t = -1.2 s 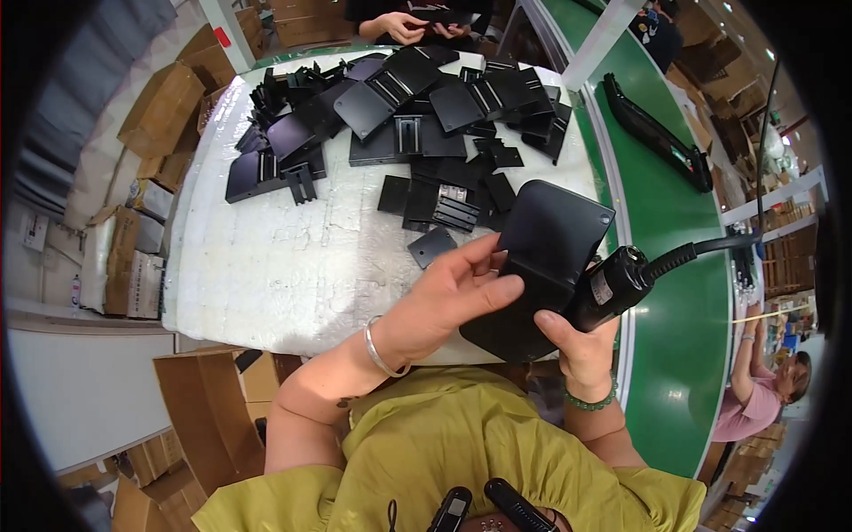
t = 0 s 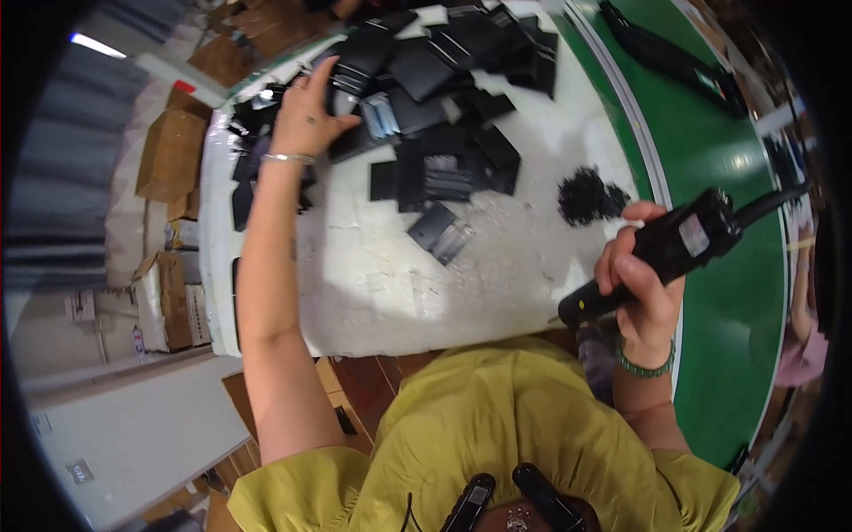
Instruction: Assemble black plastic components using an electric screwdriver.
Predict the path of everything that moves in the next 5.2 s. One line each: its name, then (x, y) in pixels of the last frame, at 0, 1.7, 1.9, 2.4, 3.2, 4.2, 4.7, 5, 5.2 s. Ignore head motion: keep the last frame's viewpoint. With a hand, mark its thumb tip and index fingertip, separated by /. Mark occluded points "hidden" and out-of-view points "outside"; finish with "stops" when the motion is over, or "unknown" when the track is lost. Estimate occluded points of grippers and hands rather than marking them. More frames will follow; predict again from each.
black electric screwdriver: (655, 255) (651, 287) (649, 309) (648, 294) (654, 287) (622, 290) (596, 287) (579, 294) (574, 282)
black plastic panel assembly: (353, 77) (494, 286) (494, 286) (494, 286) (505, 285) (502, 280) (514, 278) stops
small black cover plate: (434, 227) (434, 227) (434, 227) (441, 221) (495, 277) (498, 278) (513, 275) stops
left hand: (352, 120)/(335, 56) (521, 255)/(521, 246) (528, 291)/(537, 282) (441, 227)/(423, 213) (505, 282)/(511, 261) (495, 277)/(487, 240) (522, 274)/(512, 244) stops
right hand: (626, 258)/(626, 207) (698, 334)/(740, 265) (658, 365)/(710, 304) (672, 326)/(712, 263) (701, 310)/(710, 303) (653, 334)/(676, 264) (594, 301)/(616, 230) (576, 311)/(592, 249) (565, 292)/(580, 231)

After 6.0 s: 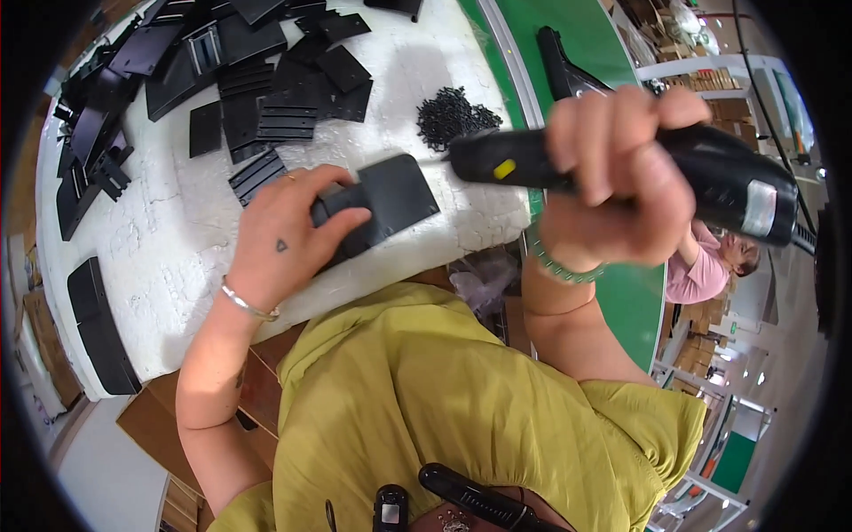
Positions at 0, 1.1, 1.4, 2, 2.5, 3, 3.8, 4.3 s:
black electric screwdriver: (632, 162) (640, 174) (647, 190) (604, 238) (496, 266) (435, 309) (458, 159) (463, 207)
black plastic panel assembly: (362, 213) (352, 225) (352, 225) (352, 225) (337, 219) (330, 219) (391, 176) (415, 279)
left hand: (362, 218)/(352, 184) (462, 159)/(461, 147) (457, 158)/(455, 149) (409, 189)/(437, 148) (349, 222)/(329, 175) (352, 219)/(333, 174) (328, 194)/(313, 138) (188, 221)/(237, 242)
right hand: (648, 169)/(671, 107) (661, 166)/(678, 131) (677, 194)/(710, 152) (634, 280)/(685, 226) (510, 280)/(526, 185) (384, 321)/(433, 261) (387, 235)/(419, 127) (439, 323)/(426, 217)

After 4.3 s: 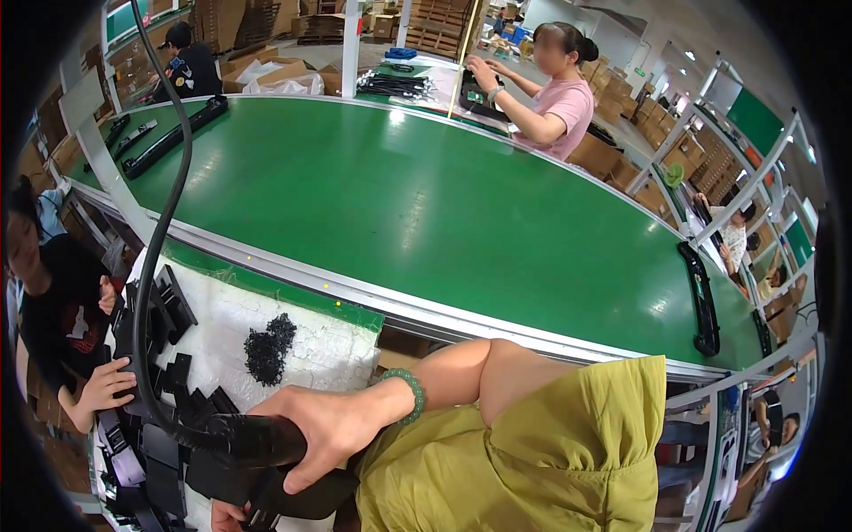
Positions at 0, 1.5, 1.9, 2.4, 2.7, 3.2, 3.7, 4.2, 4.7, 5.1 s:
black electric screwdriver: (253, 440) (242, 418) (291, 335) (273, 292) (270, 290) (283, 298) (271, 361) (274, 400) (240, 422) (233, 462)
black plastic panel assembly: (162, 468) (162, 468) (164, 460) (285, 470) (289, 462) stops
left hand: (210, 525)/(236, 518) outside (183, 493)/(144, 460) (312, 503)/(265, 466) (304, 482)/(257, 443) (264, 380)/(260, 372) (236, 416)/(244, 399) (236, 427)/(248, 418) (257, 476)/(248, 475) (296, 459)/(274, 457)
right hand: (300, 490)/(252, 457) (237, 443)/(214, 413) (277, 336)/(249, 301) (253, 293)/(238, 266) (250, 291)/(237, 263) (276, 276)/(248, 224) (294, 343)/(240, 296) (300, 406)/(256, 357) (235, 407)/(173, 386) (241, 459)/(184, 444)

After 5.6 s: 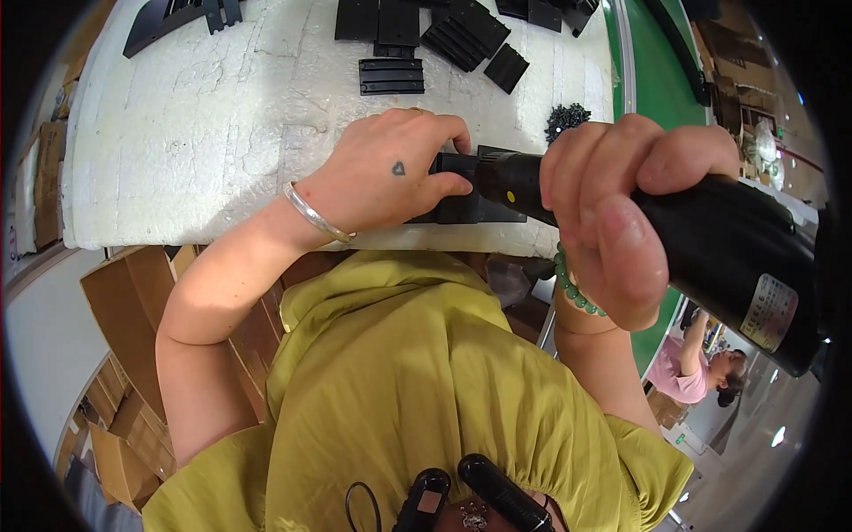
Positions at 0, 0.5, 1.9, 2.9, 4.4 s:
black electric screwdriver: (652, 223) (695, 195) (714, 248) (717, 299) (630, 277)
black plastic panel assembly: (450, 190) (451, 187) (469, 168) (469, 168) (454, 156)
left hand: (451, 182)/(457, 148) (452, 176)/(449, 146) (571, 151)/(583, 142) (553, 183)/(565, 169) (451, 165)/(456, 116)
right hand: (614, 206)/(662, 158) (622, 167)/(666, 116) (738, 256)/(762, 240) (716, 345)/(755, 336) (577, 274)/(647, 239)

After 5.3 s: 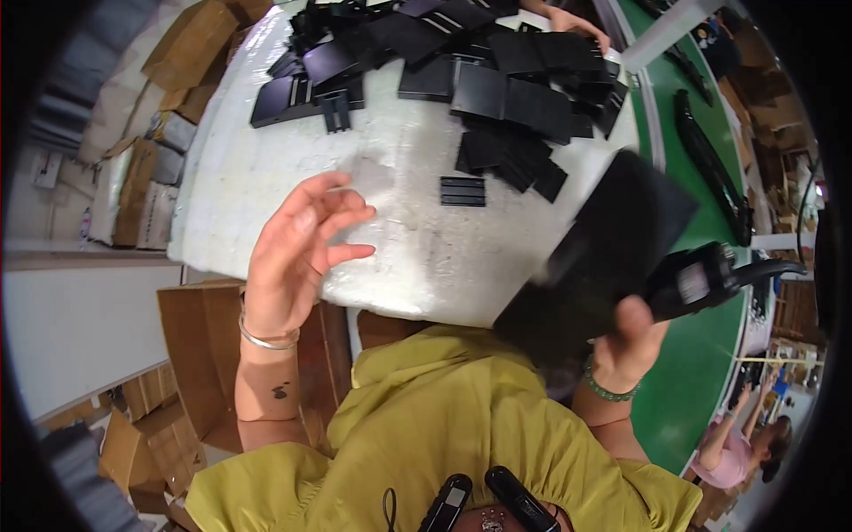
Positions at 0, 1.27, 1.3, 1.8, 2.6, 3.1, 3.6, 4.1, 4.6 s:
black electric screwdriver: (672, 293) (699, 285) (696, 281) (689, 263) (692, 326) (657, 287) (626, 274) (602, 265) (701, 258)
black plastic panel assembly: (595, 262) (252, 208) stops
black plastic panel assembly: (513, 101) (532, 97) (530, 97) (515, 269) (501, 270) (501, 270) (505, 274) (505, 275) (514, 263)
left hand: (335, 236)/(362, 187) (470, 101)/(514, 59) (469, 98)/(515, 55) (472, 299)/(512, 247) (561, 270)/(571, 266) (494, 256)/(513, 188) (505, 279)/(506, 245) (509, 279)/(506, 245) (504, 272)/(512, 236)
right hand: (609, 306)/(641, 242) (707, 274)/(720, 245) (704, 267)/(718, 238) (693, 249)/(705, 220) (706, 390)/(753, 349) (674, 310)/(709, 260) (616, 275)/(640, 209) (571, 261)/(604, 217) (694, 235)/(709, 215)

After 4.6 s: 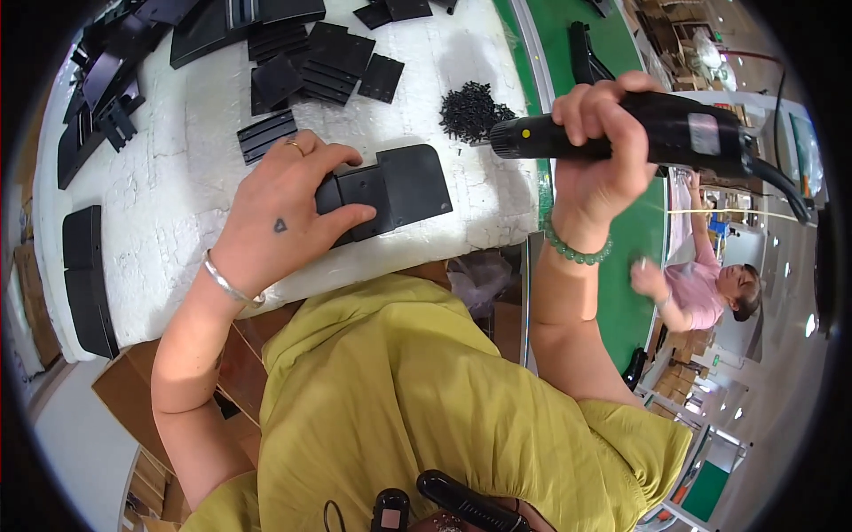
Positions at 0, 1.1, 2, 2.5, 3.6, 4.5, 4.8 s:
black electric screwdriver: (626, 133) (659, 283) (541, 311) (513, 321) (505, 171) (512, 211) (489, 217)
black plastic panel assembly: (366, 199) (365, 200) (365, 200) (368, 209) (421, 157) (63, 334) (90, 368)
left hand: (358, 215)/(352, 168) (447, 211)/(449, 198) (365, 191)/(355, 134) (379, 214)/(368, 165) (387, 216)/(369, 141) (82, 374)/(73, 346) (106, 400)/(94, 376)
right hand: (609, 104)/(627, 77) (700, 342)/(747, 301) (548, 354)/(612, 296) (487, 353)/(556, 305) (439, 242)/(457, 168) (509, 198)/(482, 125) (470, 226)/(447, 146)

